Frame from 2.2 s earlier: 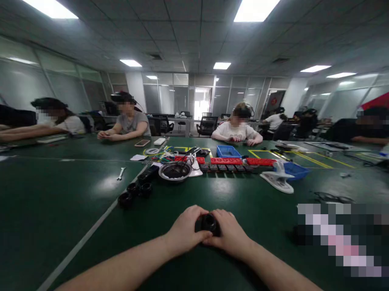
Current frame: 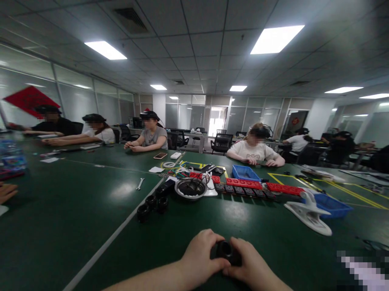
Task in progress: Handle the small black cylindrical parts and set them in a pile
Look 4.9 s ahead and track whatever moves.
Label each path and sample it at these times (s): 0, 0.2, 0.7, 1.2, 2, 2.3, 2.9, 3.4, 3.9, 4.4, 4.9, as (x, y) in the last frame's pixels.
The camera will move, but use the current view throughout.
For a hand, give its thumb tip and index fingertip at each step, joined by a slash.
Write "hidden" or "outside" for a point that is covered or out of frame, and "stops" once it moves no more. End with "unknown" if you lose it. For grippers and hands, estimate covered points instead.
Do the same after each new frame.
left hand: (228, 268)/(225, 246) (228, 265)/(226, 243) (230, 274)/(224, 248) (228, 273)/(227, 249) (227, 273)/(222, 249) (226, 271)/(221, 247) (227, 266)/(222, 241) (226, 279)/(229, 251) (227, 272)/(226, 248) stops
right hand: (226, 270)/(229, 258) (222, 268)/(223, 250) (224, 275)/(227, 259) (232, 277)/(225, 260) (222, 276)/(225, 260) (223, 274)/(222, 257) (223, 263)/(226, 258) (230, 281)/(223, 260) (222, 276)/(220, 252) (223, 272)/(226, 261) (225, 279)/(220, 254)

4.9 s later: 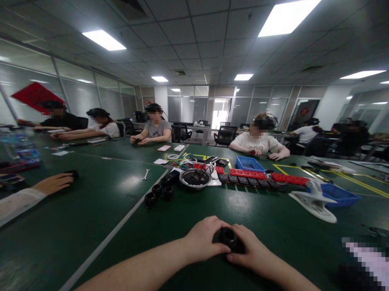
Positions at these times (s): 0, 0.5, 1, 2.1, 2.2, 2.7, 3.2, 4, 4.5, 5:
right hand: (229, 259)/(224, 237) (223, 254)/(230, 243) (230, 255)/(230, 243) (229, 254)/(224, 234) (232, 255)/(228, 240) (227, 254)/(223, 232) (227, 249)/(230, 240) (228, 256)/(230, 243) (233, 257)/(228, 242) (227, 259)/(224, 236)

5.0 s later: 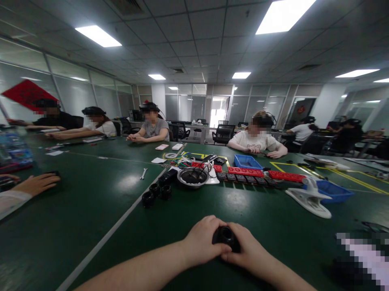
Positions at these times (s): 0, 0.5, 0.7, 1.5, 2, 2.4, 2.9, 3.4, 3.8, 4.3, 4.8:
left hand: (229, 251)/(228, 230) (229, 248)/(225, 227) (228, 250)/(228, 229) (228, 252)/(229, 231) (226, 249)/(228, 229) (226, 243)/(223, 224) (226, 244)/(227, 225) (226, 244)/(226, 225) (227, 243)/(225, 223) (227, 247)/(226, 225) (226, 246)/(228, 224)
right hand: (225, 256)/(222, 233) (227, 247)/(227, 238) (226, 252)/(222, 235) (226, 255)/(224, 240) (227, 253)/(223, 239) (224, 243)/(226, 235) (225, 246)/(227, 238) (227, 247)/(224, 238) (222, 246)/(224, 232) (223, 248)/(226, 235) (229, 251)/(224, 237)

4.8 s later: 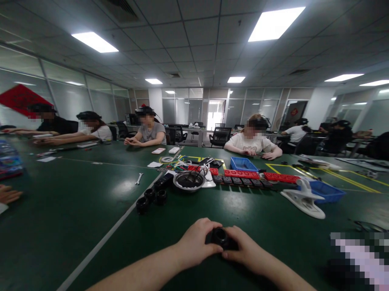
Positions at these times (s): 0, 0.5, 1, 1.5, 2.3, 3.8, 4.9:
right hand: (225, 257)/(220, 242) (221, 262)/(216, 232) (219, 253)/(221, 241) (222, 255)/(225, 245) (220, 251)/(224, 243) (218, 252)/(222, 240) (226, 254)/(217, 230)

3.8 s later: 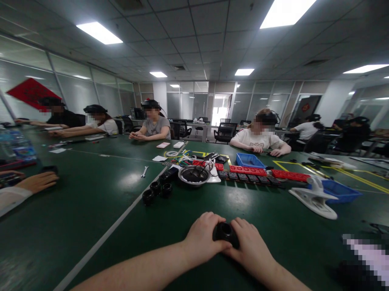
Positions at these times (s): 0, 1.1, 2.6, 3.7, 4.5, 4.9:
right hand: (224, 246)/(227, 235) (232, 249)/(223, 224) (226, 252)/(222, 231) (226, 246)/(230, 239) (224, 251)/(223, 229) (225, 244)/(230, 240)

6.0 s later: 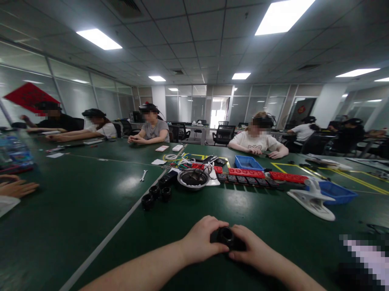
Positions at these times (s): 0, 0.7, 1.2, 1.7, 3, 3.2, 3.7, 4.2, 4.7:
left hand: (227, 253)/(231, 227) (226, 248)/(223, 223) (224, 234)/(215, 206) (226, 240)/(219, 211) (230, 250)/(228, 225) (231, 250)/(229, 227) (232, 243)/(225, 226) (229, 254)/(229, 232) (230, 249)/(225, 229)
right hand: (231, 257)/(224, 239) (222, 254)/(228, 234) (247, 217)/(244, 236) (239, 231)/(238, 208) (226, 254)/(219, 234) (226, 255)/(219, 235) (225, 241)/(225, 232) (230, 261)/(222, 238) (224, 250)/(226, 240)

